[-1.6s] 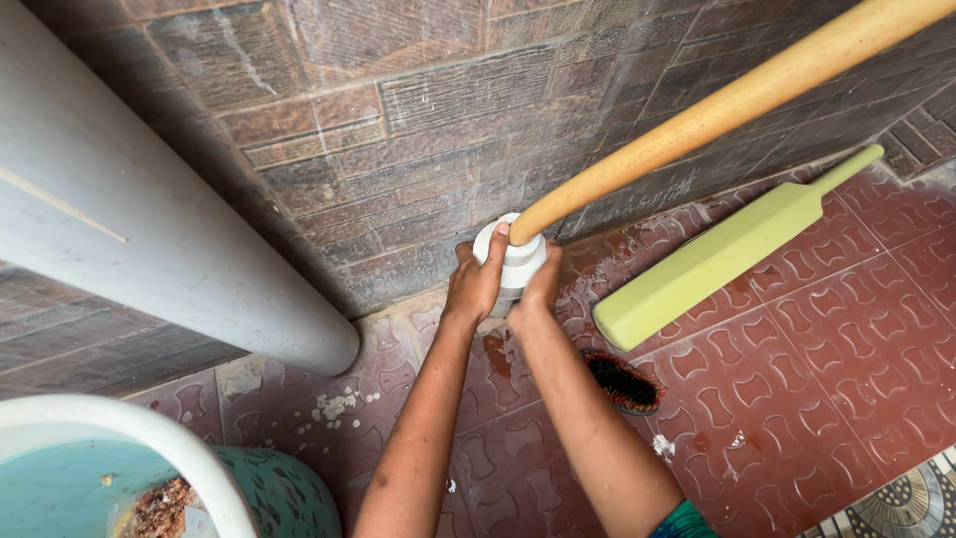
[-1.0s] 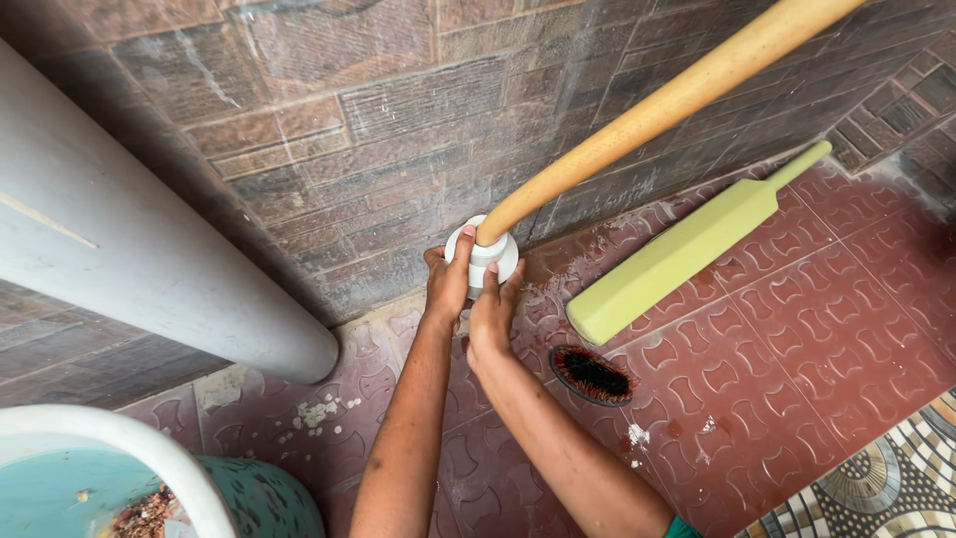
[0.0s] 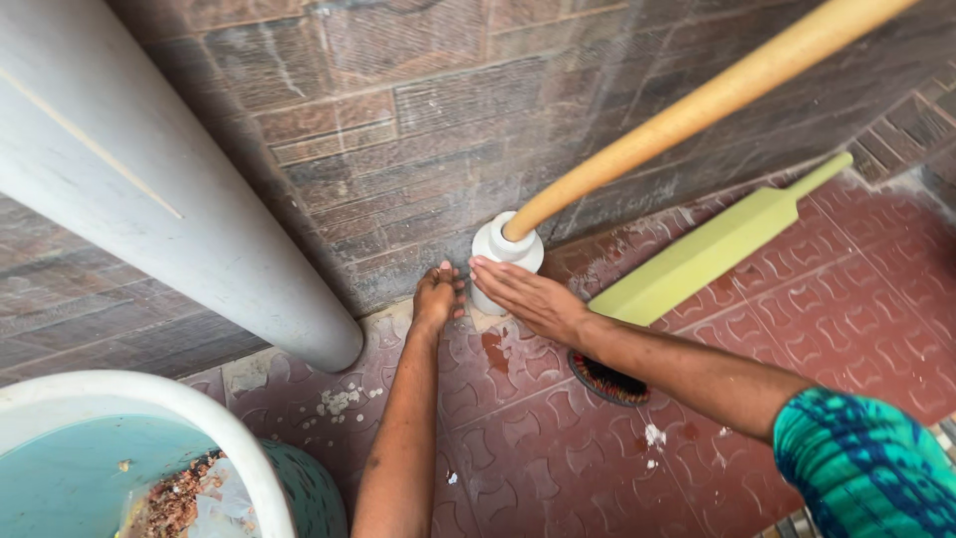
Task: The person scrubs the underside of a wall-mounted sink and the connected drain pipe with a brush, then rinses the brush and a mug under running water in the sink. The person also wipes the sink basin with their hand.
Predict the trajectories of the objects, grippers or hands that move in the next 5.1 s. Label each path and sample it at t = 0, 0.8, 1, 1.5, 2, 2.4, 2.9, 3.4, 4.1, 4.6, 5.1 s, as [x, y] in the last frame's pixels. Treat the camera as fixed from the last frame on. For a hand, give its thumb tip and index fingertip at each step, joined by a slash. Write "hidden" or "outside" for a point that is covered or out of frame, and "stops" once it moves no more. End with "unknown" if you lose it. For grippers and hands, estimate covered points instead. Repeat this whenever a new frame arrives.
left hand: [448, 261]/[459, 273] [442, 260]/[455, 272] [443, 260]/[458, 273] [459, 261]/[473, 276] [446, 253]/[452, 254] [508, 241]/[504, 205] [526, 248]/[492, 209] [526, 250]/[497, 210] stops
right hand: [511, 298]/[473, 269] [529, 319]/[487, 302] [506, 317]/[476, 291] [521, 302]/[479, 279] [489, 298]/[476, 276] [544, 243]/[540, 229] [542, 226]/[523, 226] [544, 241]/[523, 236] [551, 250]/[518, 238] [551, 259]/[522, 245] [541, 228]/[521, 230]

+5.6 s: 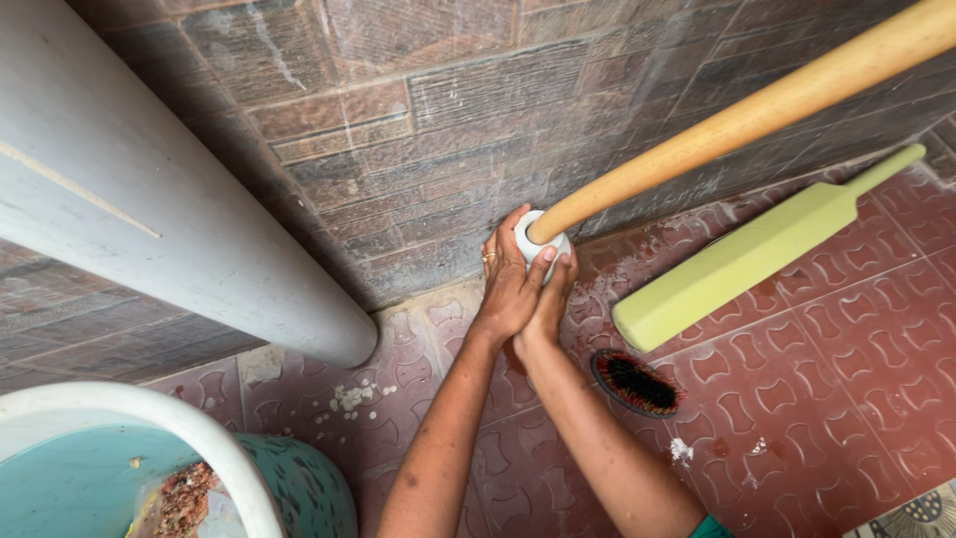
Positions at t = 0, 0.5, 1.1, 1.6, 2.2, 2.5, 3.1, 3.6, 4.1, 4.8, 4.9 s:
left hand: [556, 250]/[524, 206] [556, 251]/[524, 206] [555, 250]/[525, 206] [553, 253]/[527, 210] [554, 251]/[527, 208] [552, 251]/[526, 208] [553, 252]/[524, 210] [530, 254]/[527, 210] [519, 241]/[522, 218] [511, 236]/[514, 211] [513, 236]/[516, 211]
right hand: [570, 256]/[559, 243] [559, 254]/[538, 242] [572, 236]/[543, 230] [558, 261]/[567, 247] [569, 249]/[563, 237] [567, 245]/[550, 235] [561, 258]/[562, 245] [580, 246]/[566, 224] [540, 204]/[556, 219] [706, 87]/[682, 105] [577, 158]/[578, 166]

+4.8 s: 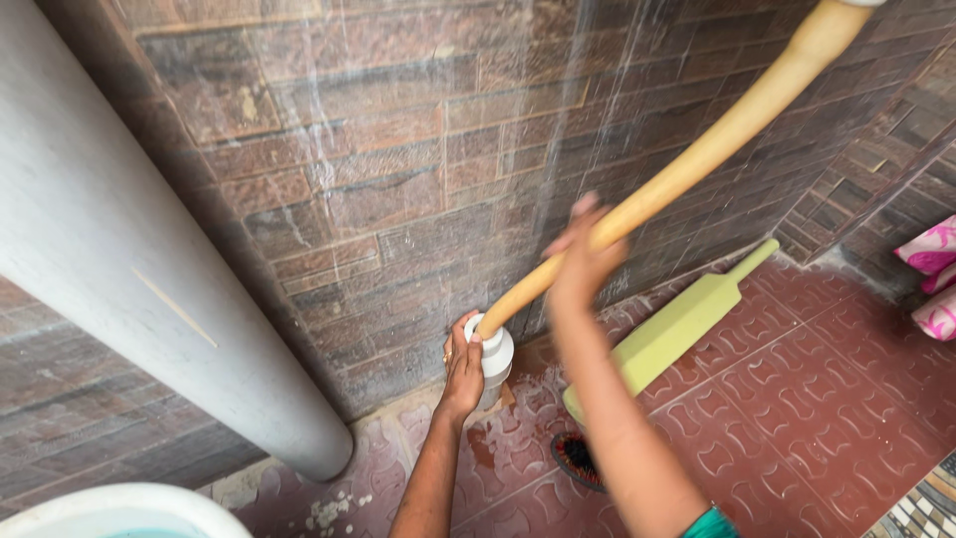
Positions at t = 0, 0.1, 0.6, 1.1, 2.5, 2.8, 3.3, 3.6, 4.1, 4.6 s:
left hand: [474, 334]/[474, 313] [475, 333]/[476, 312] [473, 332]/[475, 310] [540, 324]/[534, 283] [518, 331]/[519, 285] [515, 333]/[519, 286] [520, 330]/[520, 291] [524, 330]/[521, 296] [521, 327]/[519, 290] [522, 319]/[519, 284]
right hand: [592, 210]/[579, 223] [515, 266]/[517, 272] [759, 57]/[766, 57] [648, 195]/[644, 192] [770, 85]/[796, 68] [582, 223]/[585, 229] [761, 63]/[805, 51] [612, 206]/[596, 222] [793, 32]/[833, 26] [584, 224]/[585, 227]

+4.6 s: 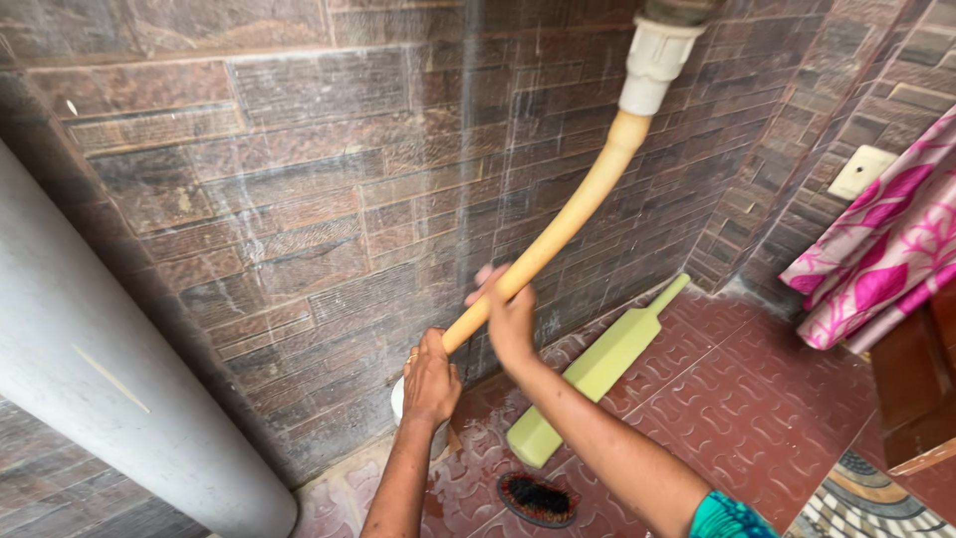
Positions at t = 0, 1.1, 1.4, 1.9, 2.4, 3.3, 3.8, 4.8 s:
left hand: [448, 367]/[443, 335] [577, 247]/[550, 197] [611, 213]/[575, 214] [577, 205]/[557, 192] [575, 235]/[562, 234] [498, 312]/[481, 314] [492, 321]/[483, 313] [452, 380]/[458, 326]
right hand: [486, 276]/[488, 279] [606, 15]/[623, 4] [641, 75]/[619, 67] [582, 100]/[595, 116] [559, 151]/[575, 157] [478, 268]/[491, 270] [530, 221]/[543, 222] outside/[517, 500]

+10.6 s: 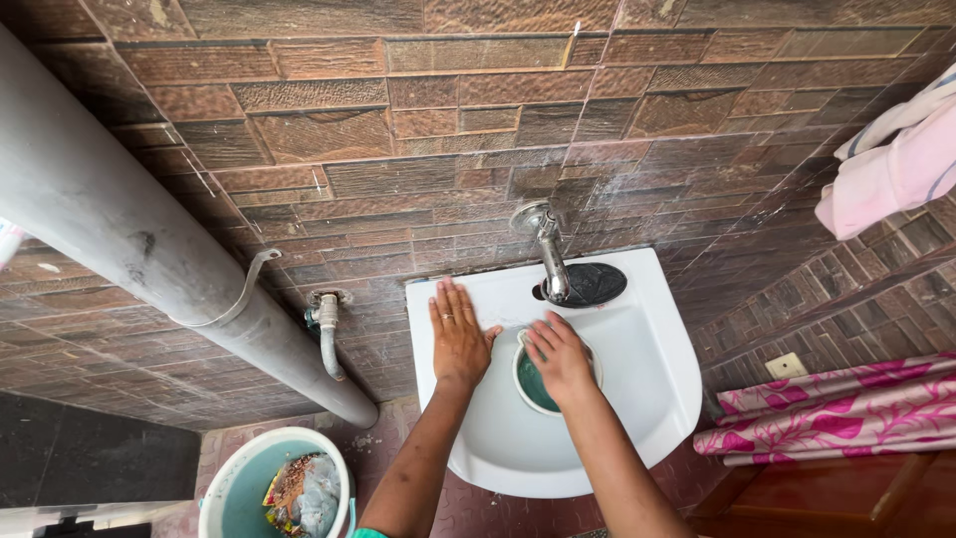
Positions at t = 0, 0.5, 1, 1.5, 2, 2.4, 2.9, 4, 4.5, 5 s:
black oval scrub brush: [586, 284] [586, 284] [586, 284] [586, 284] [586, 284] [586, 284] [586, 284] [586, 284] [586, 284] [558, 268]
teal plastic mug with white rim: [550, 374] [550, 374] [550, 374] [550, 374] [550, 374] [550, 374] [532, 351] [537, 368] [652, 407] [684, 296]
left hand: [498, 328]/[471, 287] [484, 335]/[491, 284] [465, 381]/[450, 332] [505, 446]/[492, 420] [511, 447]/[507, 426] [535, 418]/[534, 374] [514, 394]/[498, 374] [532, 398]/[514, 379] [564, 366]/[585, 343] [605, 287]/[595, 252]
right hand: [557, 321]/[546, 312] [510, 320]/[488, 323] [567, 352]/[555, 344] [514, 398]/[510, 424] [548, 459]/[543, 452] [541, 449]/[535, 431] [589, 398]/[599, 352] [567, 448]/[573, 383] [664, 420]/[671, 411] [707, 335]/[711, 316]

